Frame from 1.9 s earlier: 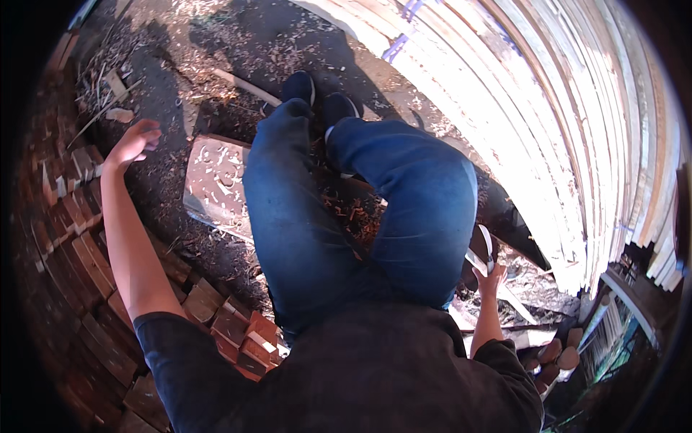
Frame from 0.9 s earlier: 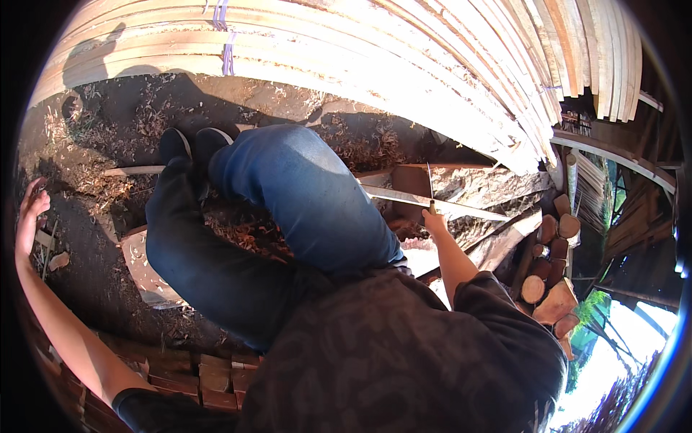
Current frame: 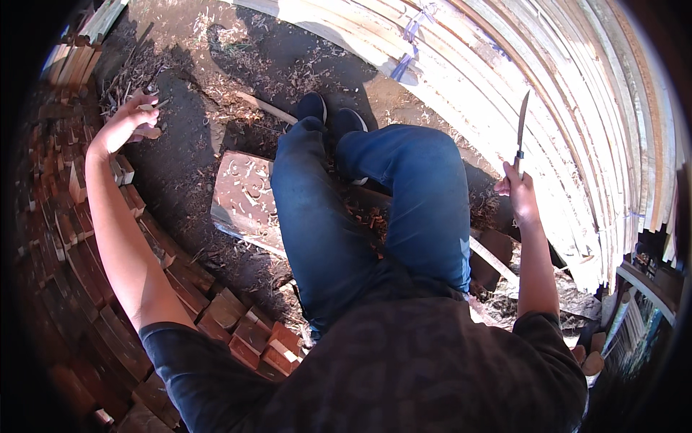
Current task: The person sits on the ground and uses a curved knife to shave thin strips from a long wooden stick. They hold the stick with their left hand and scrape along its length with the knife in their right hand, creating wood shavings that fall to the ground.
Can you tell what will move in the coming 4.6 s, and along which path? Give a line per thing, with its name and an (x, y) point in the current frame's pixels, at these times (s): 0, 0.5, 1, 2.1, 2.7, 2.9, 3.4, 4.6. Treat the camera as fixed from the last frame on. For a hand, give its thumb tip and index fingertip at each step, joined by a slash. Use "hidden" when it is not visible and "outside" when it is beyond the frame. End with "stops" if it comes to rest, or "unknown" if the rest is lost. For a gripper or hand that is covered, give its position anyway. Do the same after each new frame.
curved knife with wooden handle: (520, 141) (467, 19) (483, 69) (369, 69) (383, 24) outside outside (162, 16)
left hand: (155, 111)/(158, 101) (122, 105)/(123, 96) (164, 173)/(160, 156) (185, 240)/(179, 216) (184, 208)/(180, 186) (203, 135)/(200, 121) (185, 152)/(182, 147) (284, 254)/(276, 251)
right hand: (505, 164)/(503, 181) (461, 45)/(466, 62) (478, 104)/(479, 123) (380, 140)/(395, 158) (385, 79)/(406, 104) (344, 7)/(362, 21) outside (175, 19)/(188, 11)

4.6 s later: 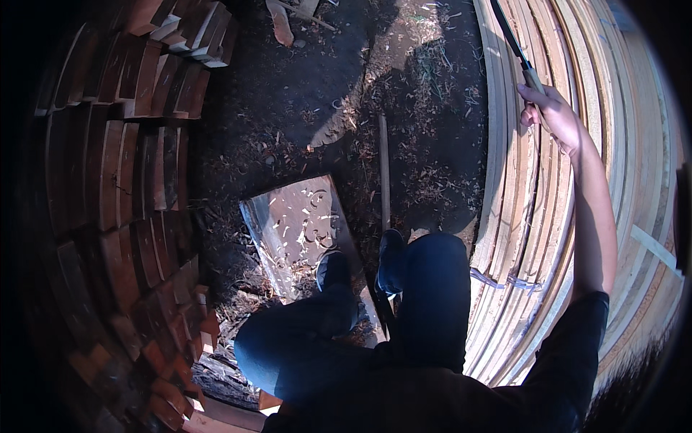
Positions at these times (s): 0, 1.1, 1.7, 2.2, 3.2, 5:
curved knife with wooden handle: (519, 54) (476, 103) (493, 319) (403, 366) (526, 432) hidden
long wooden stick: (385, 195) (385, 195) (385, 195) (385, 195) (535, 328) (445, 334)
left hand: (283, 291)/(276, 279) (274, 325)/(265, 303) (200, 343)/(187, 277) outside (351, 375)/(376, 338) outside
right hand: (517, 84)/(528, 106) (467, 124)/(483, 139) (475, 316)/(475, 325) (391, 374)/(400, 373) outside unknown

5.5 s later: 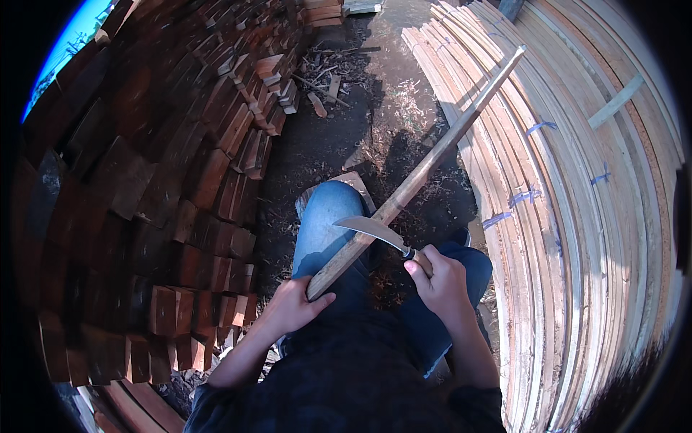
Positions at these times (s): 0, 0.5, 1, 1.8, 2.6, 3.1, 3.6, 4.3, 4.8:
curved knife with wooden handle: (394, 241) (386, 242) (419, 226) (394, 247) (490, 151) (494, 152) (421, 219) (450, 218) (444, 221)
long wooden stick: (402, 195) (431, 189) (431, 209) (452, 209) (448, 200) (453, 204) (450, 207) (457, 207) (476, 193)
left hand: (334, 299)/(316, 292) (364, 280)/(354, 273) (364, 288)/(352, 280) (369, 283)/(348, 268) (367, 281)/(345, 266) (368, 282)/(347, 270) (364, 285)/(349, 275) (366, 286)/(353, 263) (362, 284)/(354, 264)
right hand: (405, 264)/(423, 265) (400, 266)/(419, 255) (437, 256)/(450, 240) (418, 264)/(434, 247) (497, 182)/(509, 174) (501, 177)/(511, 175) (430, 247)/(440, 240) (453, 254)/(460, 240) (449, 256)/(454, 242)

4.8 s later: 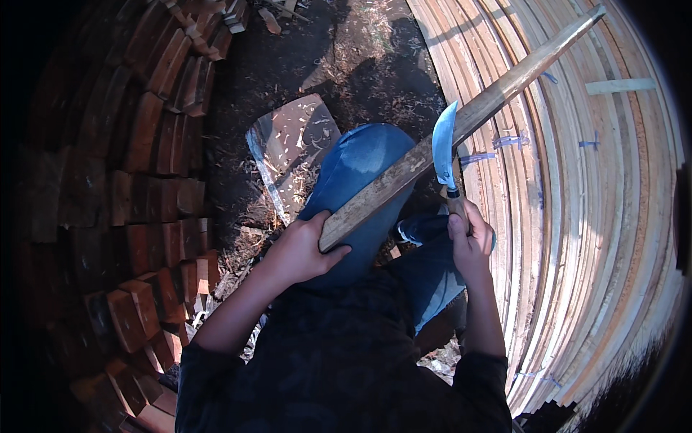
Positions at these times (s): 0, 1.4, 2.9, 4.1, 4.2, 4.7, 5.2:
curved knife with wooden handle: (444, 171) (451, 159) (382, 213) (521, 154) (508, 153) (434, 193) (490, 205)
long wooden stick: (460, 128) (460, 126) (450, 139) (466, 130) (462, 127) (491, 115) (485, 143)
left hand: (346, 249)/(332, 222) (345, 250)/(331, 219) (355, 244)/(338, 223) (258, 305)/(252, 285) (265, 320)/(257, 289) (354, 253)/(342, 220) (337, 268)/(328, 260)
right hand: (450, 215)/(455, 197) (459, 205)/(457, 188) (397, 239)/(412, 222) (471, 156)/(487, 168) (452, 164)/(469, 174) (383, 225)/(396, 222) (489, 225)/(470, 233)

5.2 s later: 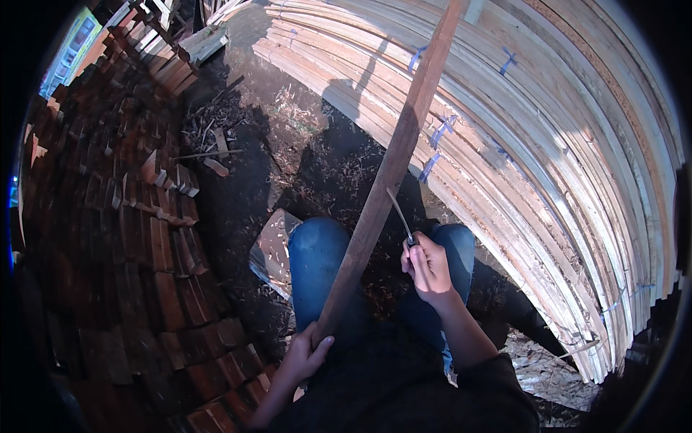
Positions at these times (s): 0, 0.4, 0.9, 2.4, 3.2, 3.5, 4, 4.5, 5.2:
curved knife with wooden handle: (405, 225) (375, 208) (362, 205) (412, 39) (362, 176) (358, 157) (358, 170) (386, 206) (351, 235)
long wooden stick: (394, 168) (384, 177) (374, 188) (361, 167) (359, 226) (323, 310) (319, 219) (337, 227) (337, 228)
left hand: (331, 338)/(326, 335) (331, 328)/(321, 326) (325, 334)/(313, 335) (315, 351)/(305, 347) (323, 370)/(305, 363) (336, 321)/(309, 310) (328, 243)/(316, 228) (344, 264)/(331, 246) (336, 284)/(324, 283)
right hand: (411, 244)/(408, 257) (396, 231)/(409, 223) (383, 219)/(404, 206) (424, 54)/(443, 67) (377, 188)/(385, 184) (377, 171)/(387, 172) (374, 188)/(400, 187) (398, 227)/(418, 217) (375, 249)/(394, 238)

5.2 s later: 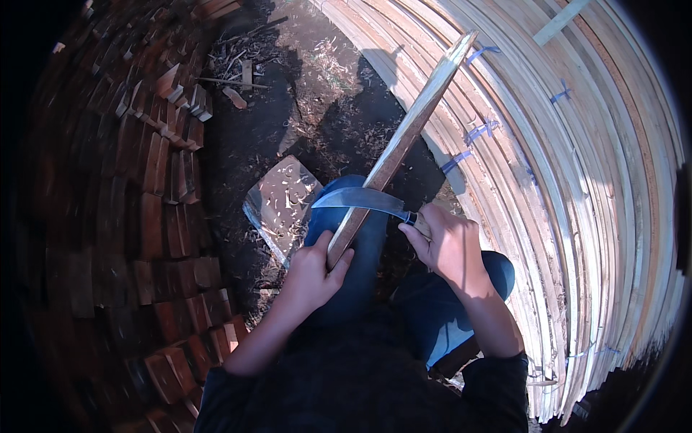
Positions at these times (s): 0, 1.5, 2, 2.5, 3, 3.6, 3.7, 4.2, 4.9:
curved knife with wooden handle: (383, 204) (375, 192) (422, 143) (380, 211) (364, 211) (389, 148) (362, 199) (428, 145) (413, 108)
long wooden stick: (365, 192) (368, 183) (373, 186) (369, 187) (366, 187) (367, 174) (369, 172) (376, 170) (369, 164)
left hand: (349, 252)/(335, 247) (347, 246)/(332, 239) (352, 245)/(335, 239) (352, 240)/(335, 235) (348, 241)/(336, 222) (345, 240)/(330, 234) stops
right hand: (405, 225)/(427, 220) (399, 209)/(424, 199) (432, 168)/(457, 167) (406, 190)/(422, 198) (386, 226)/(410, 209) (411, 171)/(437, 167) (390, 208)/(417, 199) (437, 176)/(447, 184) (436, 131)/(451, 124)

